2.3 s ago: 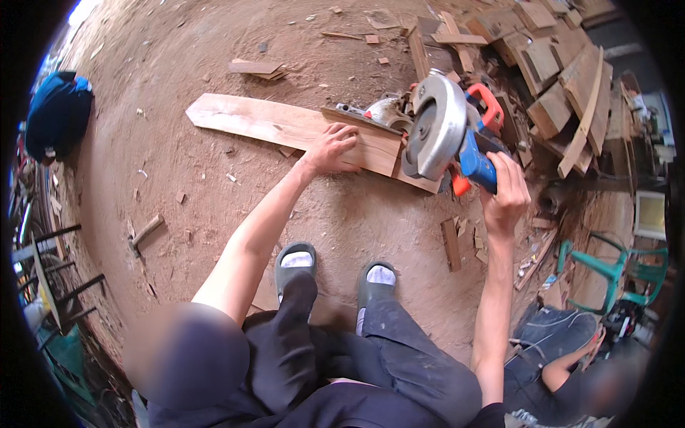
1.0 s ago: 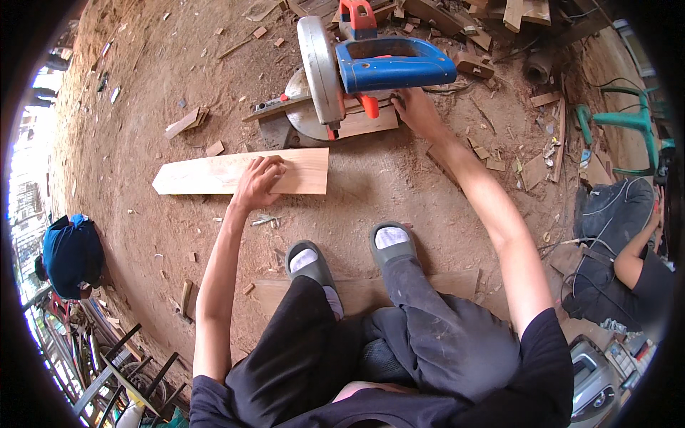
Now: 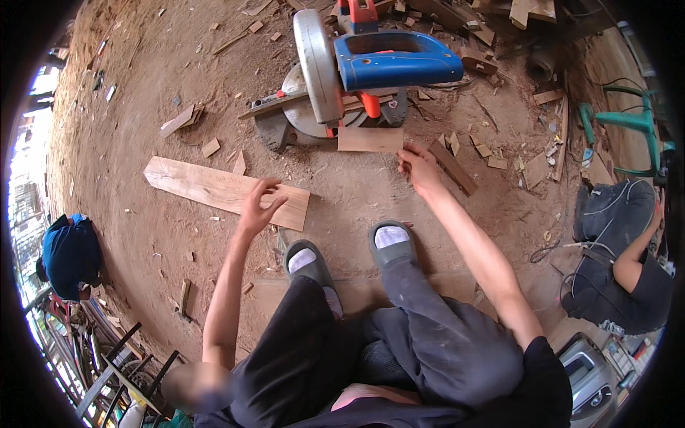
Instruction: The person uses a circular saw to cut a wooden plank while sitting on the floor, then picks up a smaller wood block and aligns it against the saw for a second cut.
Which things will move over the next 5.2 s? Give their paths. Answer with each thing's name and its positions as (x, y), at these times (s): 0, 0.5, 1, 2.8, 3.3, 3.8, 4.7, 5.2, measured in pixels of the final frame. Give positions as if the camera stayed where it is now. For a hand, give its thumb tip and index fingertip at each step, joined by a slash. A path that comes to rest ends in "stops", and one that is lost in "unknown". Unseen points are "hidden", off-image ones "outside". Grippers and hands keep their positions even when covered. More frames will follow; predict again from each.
thin rectangular wood piece: (370, 139) (350, 207) (346, 229) (369, 203) (363, 203) (361, 202) (362, 200) (359, 194)
narrow wood block: hidden hidden hidden (367, 180) (359, 191) stops
left hand: (289, 203)/(283, 182) (335, 207)/(333, 206) (347, 234)/(344, 231) (354, 206)/(346, 188) (342, 205)/(333, 181) (336, 199)/(332, 180) (327, 193)/(333, 181) (324, 193)/(331, 182)
right hand: (399, 151)/(397, 148) (391, 190)/(392, 179) (406, 109)/(395, 89) (402, 187)/(398, 175) (387, 200)/(387, 177) (385, 198)/(387, 172) (384, 197)/(385, 176) (387, 190)/(387, 175)

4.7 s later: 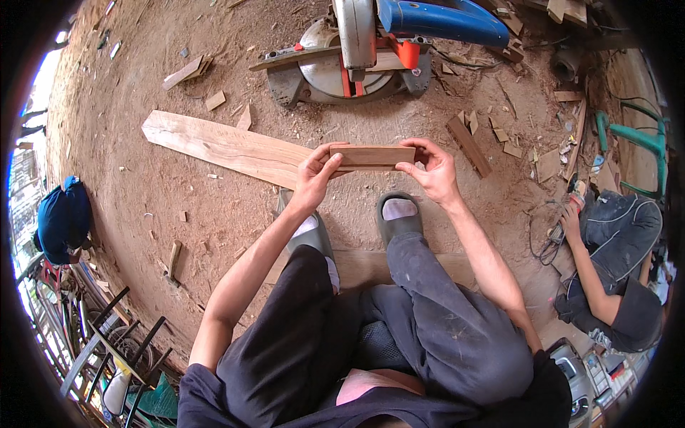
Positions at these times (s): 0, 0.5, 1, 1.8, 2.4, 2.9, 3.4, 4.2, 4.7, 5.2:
thin rectangular wood piece: (371, 168) (369, 161) (367, 162) (360, 182) (367, 177) (381, 166) (380, 184) (356, 149) (361, 145) (363, 184)
narrow wood block: (371, 156) (369, 154) (365, 154) (356, 167) (364, 168) (377, 162) (388, 185) (368, 140) (370, 135) (363, 172)
left hand: (337, 154)/(344, 144) (334, 155)/(342, 143) (331, 155)/(339, 147) (360, 174)/(363, 162) (368, 178)/(367, 164) (384, 185)/(370, 173) (378, 194)/(379, 179) (358, 144)/(364, 139) (349, 138)/(349, 128) (334, 182)/(337, 176)
right hand: (398, 166)/(402, 143) (402, 158)/(404, 143) (399, 157)/(399, 146) (395, 141)/(381, 143) (380, 159)/(382, 153) (394, 161)/(398, 141) (400, 180)/(391, 132) (385, 160)/(385, 145) (392, 166)/(392, 159) (398, 184)/(398, 178)

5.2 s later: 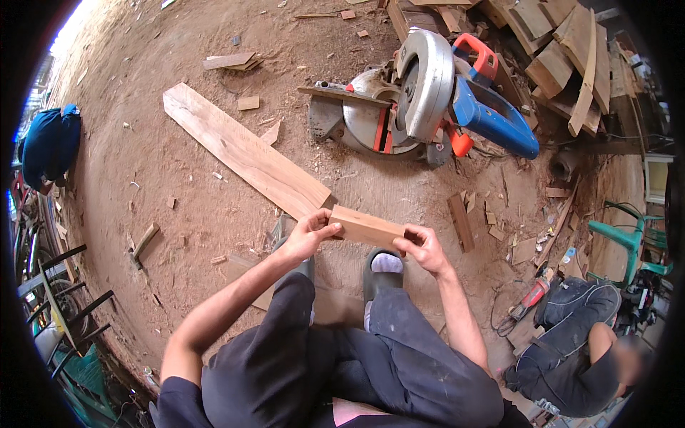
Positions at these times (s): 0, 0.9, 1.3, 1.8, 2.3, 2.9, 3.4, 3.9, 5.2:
thin rectangular wood piece: (365, 232) (351, 226) (349, 207) (368, 177) (383, 181) (373, 156) (380, 146) (380, 139) (378, 141)
narrow wood block: (368, 221) (353, 216) (354, 196) (375, 169) (388, 172) (384, 155) (391, 146) (390, 139) (386, 142)
flat brown wood offcut: (427, 141) (420, 156) (473, 211) (456, 225) stops
left hand: (339, 222)/(342, 217) (328, 218)/(331, 211) (325, 192)/(329, 188) (351, 158)/(351, 149) (360, 165)/(360, 155) (370, 134)/(365, 121) (381, 130)/(376, 107) (373, 170)/(386, 144) (371, 171)/(378, 148)
right hand: (397, 241)/(397, 235) (431, 174)/(445, 148) (465, 235)/(484, 225) (486, 187)/(493, 176) (410, 189)/(406, 186) (384, 190)/(380, 186) (391, 175)/(386, 177) (388, 169)/(382, 169) (387, 170)/(380, 171)

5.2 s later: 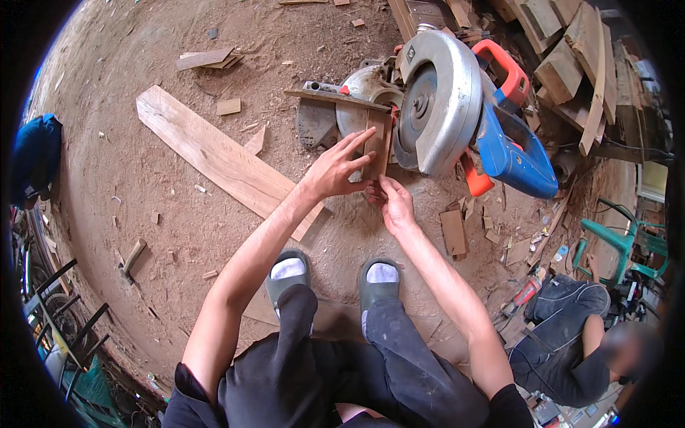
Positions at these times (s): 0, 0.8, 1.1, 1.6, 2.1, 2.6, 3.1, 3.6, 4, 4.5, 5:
thin rectangular wood piece: (374, 146) (374, 151) (377, 164) (370, 160) (362, 161) (362, 159) (347, 159) (349, 157) (355, 154) (375, 151) (375, 151)
narrow wood block: (383, 147) (384, 154) (385, 170) (381, 165) (374, 165) (373, 161) (358, 160) (360, 159) (367, 155) (387, 154) (387, 154)
left hand: (367, 180)/(374, 156) (359, 176)/(369, 152) (359, 177)/(369, 150) (334, 186)/(359, 147) (344, 183)/(341, 148) (337, 177)/(344, 143) (328, 173)/(335, 137) (331, 177)/(332, 139) (334, 178)/(340, 136) (308, 210)/(327, 174) (249, 333)/(245, 323)
right hand: (383, 176)/(375, 176) (393, 214)/(385, 208) (424, 277)/(418, 276) (390, 314)/(391, 321) (386, 318)/(388, 326) (397, 316)/(398, 321) (440, 280)/(439, 283) (456, 218)/(460, 205) (444, 224)/(447, 208) (453, 229)/(453, 208) (437, 240)/(438, 226)

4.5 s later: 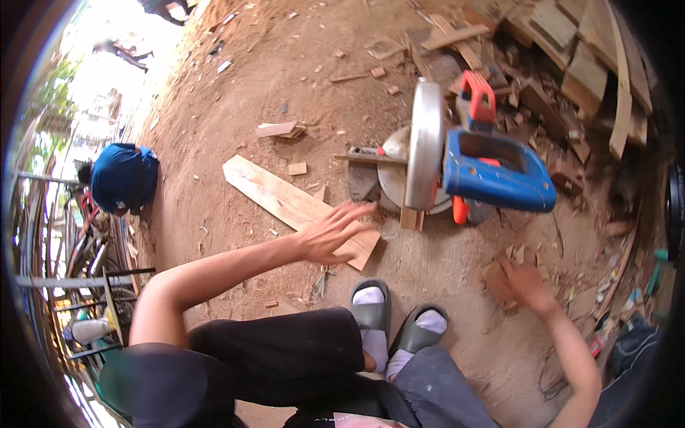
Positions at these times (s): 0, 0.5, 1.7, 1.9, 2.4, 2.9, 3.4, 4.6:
miter saw with blue handle: (447, 158) (447, 158) (447, 158) (447, 158) (447, 158) (447, 158) (439, 147) (442, 154)
left hand: (352, 257)/(367, 226) (295, 365)/(295, 357) (319, 408)/(318, 405) (317, 408)/(314, 405) (279, 356)/(277, 352) (301, 333)/(299, 329) (306, 341)/(306, 339) (301, 345)/(301, 342)
right hand: (504, 282)/(504, 260) (481, 292)/(483, 278) (470, 302)/(469, 291) (475, 300)/(474, 290) (464, 300)/(465, 288) (482, 207)/(502, 149) (464, 216)/(495, 174) (458, 235)/(490, 169)

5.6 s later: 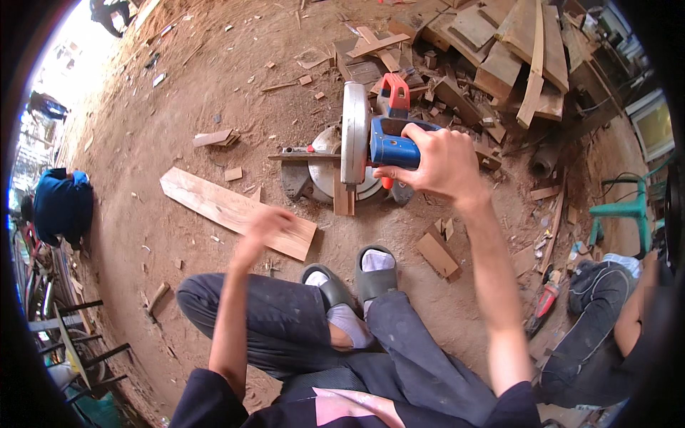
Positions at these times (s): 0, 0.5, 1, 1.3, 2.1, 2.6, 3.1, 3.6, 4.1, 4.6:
miter saw with blue handle: (372, 141) (369, 138) (371, 141) (351, 136) (368, 138) (368, 136) (367, 138) (366, 142) (366, 162) (367, 163)
narrow wood block: (351, 198) (351, 198) (351, 198) (340, 198) (352, 191) stops
left hand: (282, 225)/(292, 219) (441, 351)/(432, 350) (327, 211)/(330, 205) (345, 220)/(332, 193) (349, 226)/(350, 189) (346, 216)/(352, 193) (349, 216)/(353, 193) (348, 218)/(350, 192) (348, 217)/(343, 186) (347, 217)/(341, 184)
right hand: (380, 178)/(410, 145) (376, 174)/(408, 144) (374, 174)/(413, 147) (357, 172)/(394, 141) (387, 180)/(409, 141) (392, 174)/(411, 135) (394, 173)/(412, 138) (389, 187)/(408, 147) (379, 219)/(401, 179) (383, 221)/(402, 183)

